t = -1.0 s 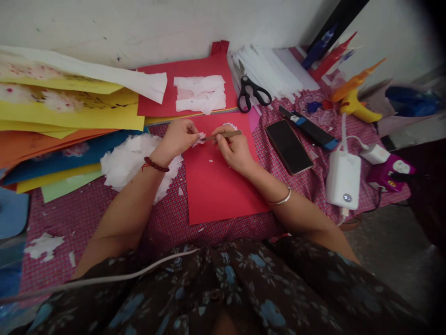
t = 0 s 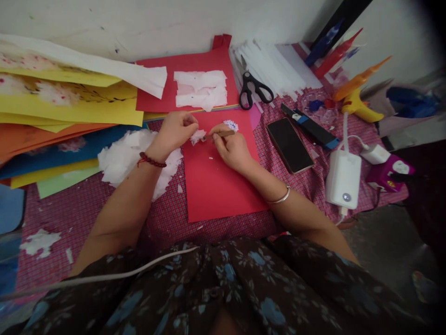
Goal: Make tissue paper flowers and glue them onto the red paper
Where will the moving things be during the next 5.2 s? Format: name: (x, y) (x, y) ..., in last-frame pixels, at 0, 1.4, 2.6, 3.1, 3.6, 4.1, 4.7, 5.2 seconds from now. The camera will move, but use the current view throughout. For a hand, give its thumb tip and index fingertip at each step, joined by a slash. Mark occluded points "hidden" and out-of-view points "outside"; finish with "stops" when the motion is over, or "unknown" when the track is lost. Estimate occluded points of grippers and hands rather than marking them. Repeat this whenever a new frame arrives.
thin wooden-handled brush: (221, 135) (229, 126) (223, 128) (227, 127) (220, 135) (215, 140) (224, 130) (225, 129)
small tissue paper piece: hidden hidden (202, 147) (199, 136) stops
left hand: (196, 128)/(198, 130) (171, 133)/(173, 135) (198, 145)/(199, 139) (194, 139)/(195, 139) (195, 139)/(194, 140) (193, 141)/(195, 134) (192, 141)/(194, 135) (191, 137)/(201, 135)
right hand: (212, 134)/(208, 138) (225, 122)/(219, 127) (216, 125)/(212, 130) (222, 122)/(218, 128) (214, 135)/(208, 139) (208, 141)/(203, 144) (219, 127)/(214, 132) (221, 126)/(215, 131)

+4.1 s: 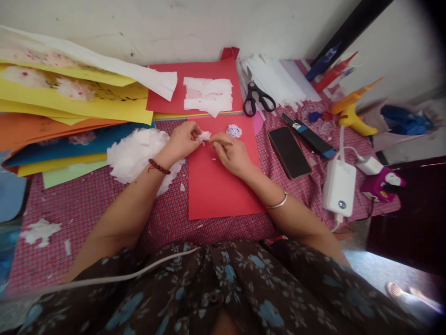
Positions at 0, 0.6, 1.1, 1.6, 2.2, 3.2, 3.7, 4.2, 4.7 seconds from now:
thin wooden-handled brush: (220, 142) (229, 133) (230, 133) (226, 134) (226, 132) (230, 133) (228, 133) (237, 132) (223, 142)
small tissue paper piece: hidden hidden hidden hidden hidden hidden (177, 154) (190, 152) (207, 158)
left hand: (198, 142)/(200, 136) (197, 142)/(200, 136) (196, 139)/(206, 137) (198, 137)/(203, 135) (199, 143)/(201, 145) (185, 134)/(188, 137) (174, 150)/(172, 152) (183, 151)/(178, 150) (202, 162)/(197, 161)
right hand: (213, 142)/(208, 145) (224, 130)/(219, 135) (227, 129)/(220, 134) (220, 130)/(215, 136) (220, 128)/(216, 134) (227, 126)/(224, 134) (223, 130)/(217, 134) (235, 128)/(226, 132) (218, 153)/(223, 151)

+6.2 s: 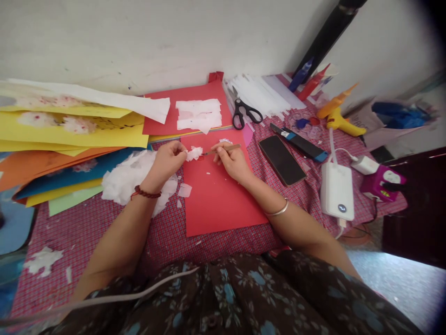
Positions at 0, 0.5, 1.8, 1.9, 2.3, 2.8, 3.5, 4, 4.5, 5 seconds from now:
small tissue paper piece: (185, 190) (185, 190) (185, 190) (185, 190) (187, 189) (181, 164) (198, 158) (196, 154) (191, 161) (196, 165)
left hand: (184, 156)/(185, 156) (182, 155)/(183, 155) (186, 148)/(185, 150) (186, 158)/(186, 161) (184, 196)/(188, 193) (179, 165)/(177, 166) (196, 158)/(196, 161) (192, 159)/(192, 163) (190, 159)/(187, 162) (196, 165)/(191, 167)
right hand: (216, 145)/(211, 153) (214, 144)/(208, 151) (209, 151)/(204, 157) (212, 150)/(207, 156) (222, 145)/(217, 155) (214, 149)/(209, 156) (215, 144)/(209, 150) (216, 149)/(211, 157) (220, 148)/(214, 155) (217, 151)/(211, 159)

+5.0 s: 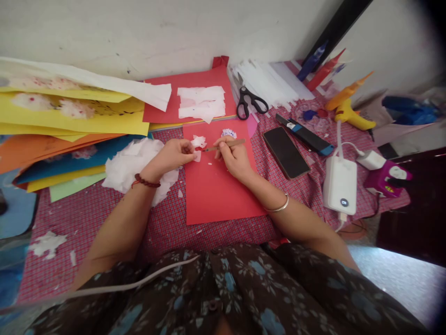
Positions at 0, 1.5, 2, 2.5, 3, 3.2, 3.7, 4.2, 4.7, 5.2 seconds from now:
thin wooden-handled brush: (225, 145) (213, 153) (226, 147) (223, 145) (215, 150) (222, 149) (227, 146) (223, 140) (231, 138) (220, 144)
small tissue paper piece: hidden hidden hidden hidden hidden hidden hidden (193, 170) (202, 147) (197, 144)
left hand: (197, 155)/(193, 158) (184, 138)/(186, 141) (180, 139)/(182, 140) (180, 181)/(180, 177) (167, 174)/(167, 174) (160, 178)/(164, 174) (158, 173)/(156, 177) (196, 168)/(191, 172) (198, 147)/(198, 149) (193, 137)/(194, 140)
right hand: (220, 141)/(214, 149) (208, 153)/(201, 154) (225, 136)/(224, 148) (221, 140)/(215, 148) (210, 149)/(204, 152) (217, 147)/(210, 151) (226, 139)/(221, 148) (223, 134)/(216, 144) (231, 130)/(223, 141) (216, 142)/(211, 148)

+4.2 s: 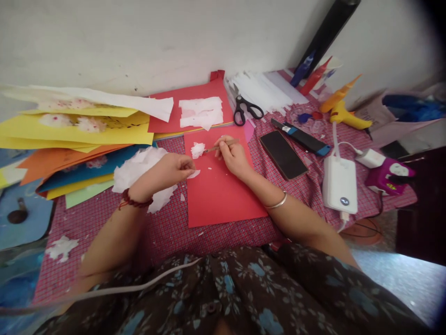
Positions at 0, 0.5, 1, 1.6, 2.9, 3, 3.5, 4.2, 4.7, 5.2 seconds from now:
small tissue paper piece: (194, 174) (202, 153) (198, 150) hidden hidden hidden hidden hidden hidden hidden
small tissue paper piece: hidden hidden hidden hidden (158, 177) (159, 175) (181, 155) (198, 162) (199, 162) (193, 160)
left hand: (196, 172)/(192, 176) (198, 153)/(199, 154) (193, 144)/(194, 147) (183, 145)/(186, 143) (155, 174)/(153, 180) (157, 173)/(154, 177) (182, 156)/(181, 152) (191, 152)/(193, 158) (199, 163)/(191, 166) (190, 159)/(189, 160)
right hand: (219, 140)/(215, 149) (227, 136)/(221, 146) (214, 147)/(210, 154) (223, 141)/(218, 149) (223, 140)/(220, 150) (223, 141)/(220, 150) (213, 146)/(214, 151) stops

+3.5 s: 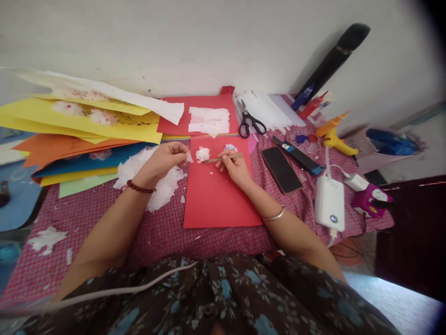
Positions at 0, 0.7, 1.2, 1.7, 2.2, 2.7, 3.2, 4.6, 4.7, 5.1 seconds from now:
thin wooden-handled brush: (224, 157) (223, 155) (223, 155) (224, 155) (226, 154) (219, 160) (212, 169) (228, 160) (229, 160) (233, 154)
small tissue paper piece: (189, 157) (203, 166) (204, 166) (198, 163) (203, 156) (203, 153) (201, 154) hidden hidden hidden
small tissue paper piece: hidden hidden hidden hidden hidden hidden hidden (173, 172) (176, 171) (201, 153)
left hand: (189, 159)/(189, 155) (197, 156)/(198, 161) (203, 167)/(195, 169) (195, 163)/(194, 164) (201, 160)/(200, 156) (198, 159)/(200, 156) (195, 162)/(200, 156) (171, 172)/(168, 176) (173, 170)/(169, 172) (199, 156)/(197, 153)
right hand: (221, 153)/(219, 158) (221, 149)/(219, 154) (221, 150)/(219, 154) (221, 149)/(219, 154) (225, 148)/(223, 153) (218, 157)/(215, 160) (211, 172)/(207, 172) (225, 153)/(224, 161) (227, 152)/(226, 159) (231, 144)/(230, 153)

